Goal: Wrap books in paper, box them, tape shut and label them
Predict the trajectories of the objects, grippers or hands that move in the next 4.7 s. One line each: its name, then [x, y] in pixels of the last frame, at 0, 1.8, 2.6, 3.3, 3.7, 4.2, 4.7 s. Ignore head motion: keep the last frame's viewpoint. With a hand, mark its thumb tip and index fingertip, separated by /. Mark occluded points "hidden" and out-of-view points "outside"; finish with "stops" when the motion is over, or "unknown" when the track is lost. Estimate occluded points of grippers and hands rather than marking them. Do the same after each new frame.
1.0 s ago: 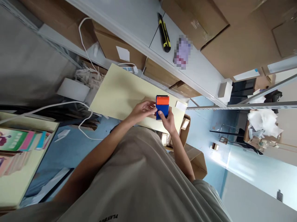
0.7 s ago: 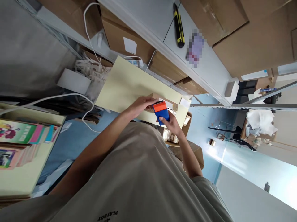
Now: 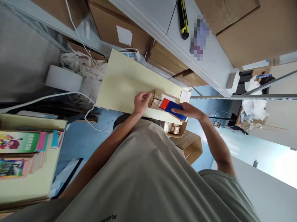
blue and orange tape dispenser: [173, 109] [168, 103] [175, 107] [190, 111] [189, 111] [175, 110] [177, 113]
small cardboard box with white labels: [162, 101] [162, 101] [162, 101] [162, 101] [162, 101] [153, 100] [154, 101]
left hand: [151, 93]/[149, 96] [162, 105]/[161, 98] [157, 106]/[157, 101] [153, 101]/[151, 99] [154, 101]/[151, 99] [146, 95]/[137, 90] [151, 95]/[136, 88]
right hand: [169, 111]/[176, 115] [163, 105]/[176, 107] [171, 110]/[177, 109] [187, 113]/[190, 113] [184, 114]/[189, 114] [173, 112]/[175, 112] [177, 115]/[177, 115]

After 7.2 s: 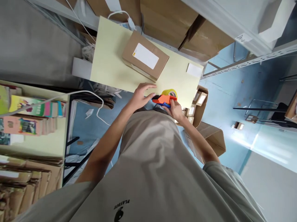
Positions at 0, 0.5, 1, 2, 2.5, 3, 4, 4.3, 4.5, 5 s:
blue and orange tape dispenser: [165, 99] [169, 100] [168, 95] [168, 89] [170, 88] [164, 92] [181, 76] [172, 83] [163, 87] [149, 87]
small cardboard box with white labels: [145, 57] [145, 57] [145, 57] [145, 57] [145, 53] [148, 55] [153, 59] [153, 62] [151, 67] [156, 64]
left hand: [156, 93]/[157, 88] [160, 95]/[159, 95] [149, 86]/[147, 87] [148, 74]/[145, 74] [157, 66]/[154, 71] unknown
right hand: [161, 107]/[166, 102] [166, 106]/[170, 100] [167, 99]/[171, 93] [165, 92]/[171, 89] [166, 92]/[171, 89] [161, 96]/[165, 92] [177, 80]/[180, 76] [171, 89]/[172, 84] [162, 94]/[163, 89] [149, 91]/[144, 88]

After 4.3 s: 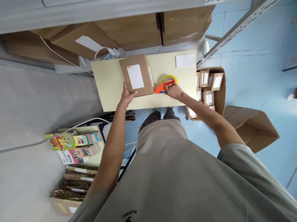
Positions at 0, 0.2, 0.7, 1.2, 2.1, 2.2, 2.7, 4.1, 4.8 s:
blue and orange tape dispenser: [166, 85] [158, 94] [144, 99] [181, 95] [160, 94] [161, 95] [176, 90] [155, 73] outside
small cardboard box with white labels: [137, 76] [139, 80] [138, 78] [138, 79] [136, 78] [136, 78] [140, 80] [118, 78] [118, 78]
left hand: [139, 92]/[129, 79] [134, 89]/[125, 79] [161, 82]/[148, 66] [161, 83]/[154, 73] [159, 96]/[157, 83] [158, 96]/[158, 85] [162, 96]/[159, 85] [144, 93]/[144, 80] [143, 46]/[135, 10]
right hand: [166, 93]/[166, 85] [159, 101]/[158, 95] [144, 104]/[141, 102] [176, 99]/[180, 96] [156, 102]/[156, 100] [159, 103]/[159, 99] [173, 97]/[174, 90] [151, 77]/[159, 75] outside

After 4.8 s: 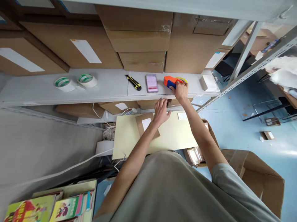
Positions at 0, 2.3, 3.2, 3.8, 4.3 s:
small cardboard box with white labels: [147, 126] [167, 131] [166, 127] [164, 125] [163, 125]
left hand: [169, 110]/[169, 98] [156, 131]/[156, 134] [158, 135]/[155, 134] [154, 137]/[151, 127] [169, 127]/[168, 121]
right hand: [171, 84]/[175, 85] [180, 126]/[176, 128] unknown

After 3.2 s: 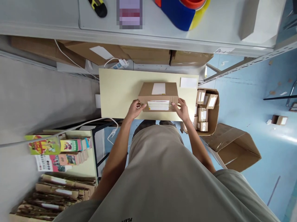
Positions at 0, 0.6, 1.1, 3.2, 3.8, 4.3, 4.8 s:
white adhesive label: [189, 83] [189, 83] [187, 83] [199, 83] [209, 83] [189, 90] [153, 94]
left hand: [146, 105]/[143, 102] [142, 105]/[140, 92] [161, 97]/[162, 89] [197, 87]/[196, 79] [202, 83]/[199, 78] [180, 101]/[178, 102] [142, 108]/[139, 109]

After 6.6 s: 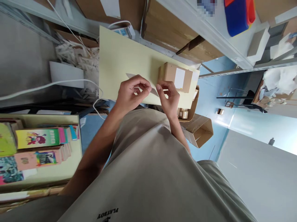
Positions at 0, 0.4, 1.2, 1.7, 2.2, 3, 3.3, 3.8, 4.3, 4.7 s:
white adhesive label: [144, 83] [147, 81] [157, 71] [176, 75] [194, 82] [190, 84] [187, 84] [181, 95] [185, 80] [190, 83]
right hand: [154, 83]/[155, 84] [151, 85]/[153, 89] [169, 77]/[167, 83] [183, 80]/[179, 85] [201, 81]/[194, 84] [197, 83]/[192, 86] [194, 86]/[190, 89] [192, 95]/[190, 97] [193, 76]/[195, 77] [195, 78]/[196, 80]

